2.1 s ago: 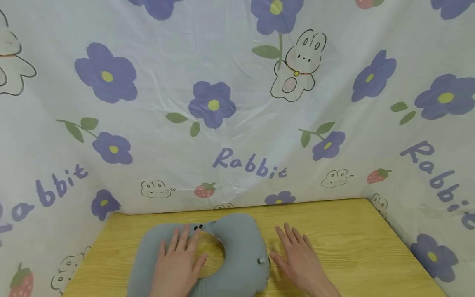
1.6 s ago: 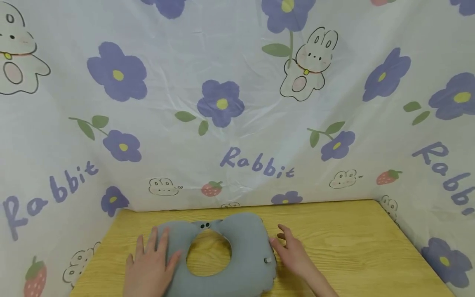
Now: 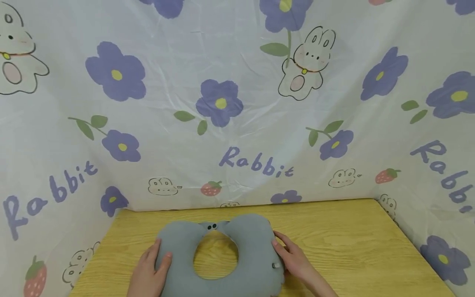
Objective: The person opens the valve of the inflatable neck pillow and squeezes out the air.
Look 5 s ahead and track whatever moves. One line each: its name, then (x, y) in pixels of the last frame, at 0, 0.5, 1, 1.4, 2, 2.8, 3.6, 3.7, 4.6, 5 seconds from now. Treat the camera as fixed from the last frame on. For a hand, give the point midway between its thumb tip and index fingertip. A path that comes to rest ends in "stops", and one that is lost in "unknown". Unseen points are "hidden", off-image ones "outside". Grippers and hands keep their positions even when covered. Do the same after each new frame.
gray inflatable neck pillow: (218, 257) (234, 258) (248, 260) (259, 258) stops
left hand: (160, 242) (176, 242) (190, 242) (201, 240) (206, 238) (223, 249) stops
right hand: (266, 233) (282, 237) (295, 240) (305, 240) (309, 239) (310, 264) (312, 261) (312, 259) (314, 257) (318, 255)

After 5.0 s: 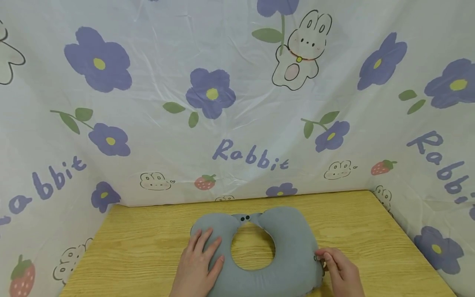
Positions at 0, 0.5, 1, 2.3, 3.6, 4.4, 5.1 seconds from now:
left hand: (218, 245) (216, 246) (213, 230) (220, 221) (218, 228) (218, 238) (213, 234)
right hand: (312, 248) (310, 247) (303, 228) (269, 217) (274, 224) stops

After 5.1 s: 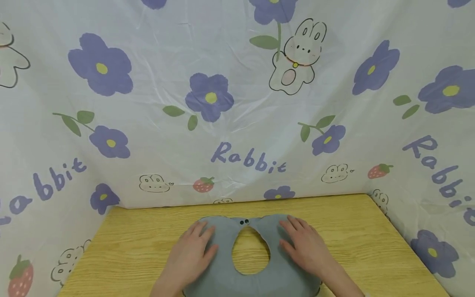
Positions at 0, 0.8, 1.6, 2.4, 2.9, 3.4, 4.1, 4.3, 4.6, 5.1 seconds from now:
left hand: (211, 235) (215, 253) (213, 254) (211, 267) (211, 270) (211, 269) (220, 278) stops
right hand: (272, 230) (273, 241) (274, 241) (276, 255) (275, 256) (274, 254) (273, 266) (275, 268) (276, 271) (275, 273)

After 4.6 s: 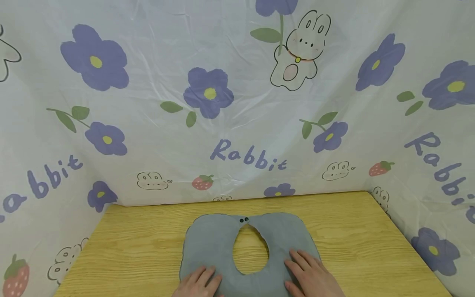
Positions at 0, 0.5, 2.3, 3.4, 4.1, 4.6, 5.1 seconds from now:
left hand: (220, 280) (219, 279) (232, 291) (217, 224) (219, 230) (221, 234) (222, 242)
right hand: (276, 270) (275, 271) (256, 290) (265, 224) (264, 226) (265, 227) (269, 232)

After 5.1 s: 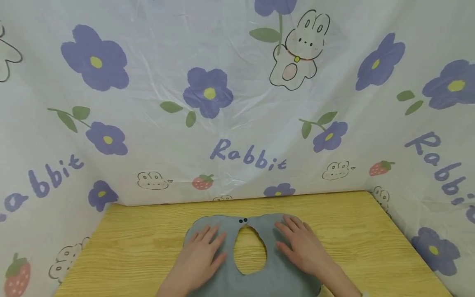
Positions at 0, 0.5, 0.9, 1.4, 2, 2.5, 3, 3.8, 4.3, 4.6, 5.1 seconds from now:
left hand: (221, 242) (218, 244) (218, 246) (217, 247) (217, 259) (217, 263) (216, 263) (217, 273) stops
right hand: (269, 231) (269, 235) (269, 238) (270, 238) (273, 247) (274, 249) (274, 250) (274, 259) (276, 262) (277, 263) (275, 266)

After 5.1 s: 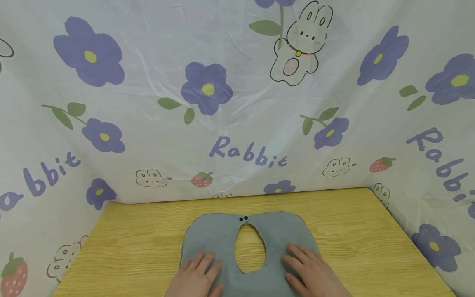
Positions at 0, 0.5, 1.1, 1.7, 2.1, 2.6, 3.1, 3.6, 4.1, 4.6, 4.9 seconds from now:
left hand: (217, 274) (222, 282) (222, 288) (233, 288) outside outside (243, 295) (227, 244) (220, 225) (221, 232) (221, 233)
right hand: (275, 264) (272, 270) (271, 272) (259, 280) (250, 293) (249, 294) (248, 290) (259, 239) (257, 226) stops

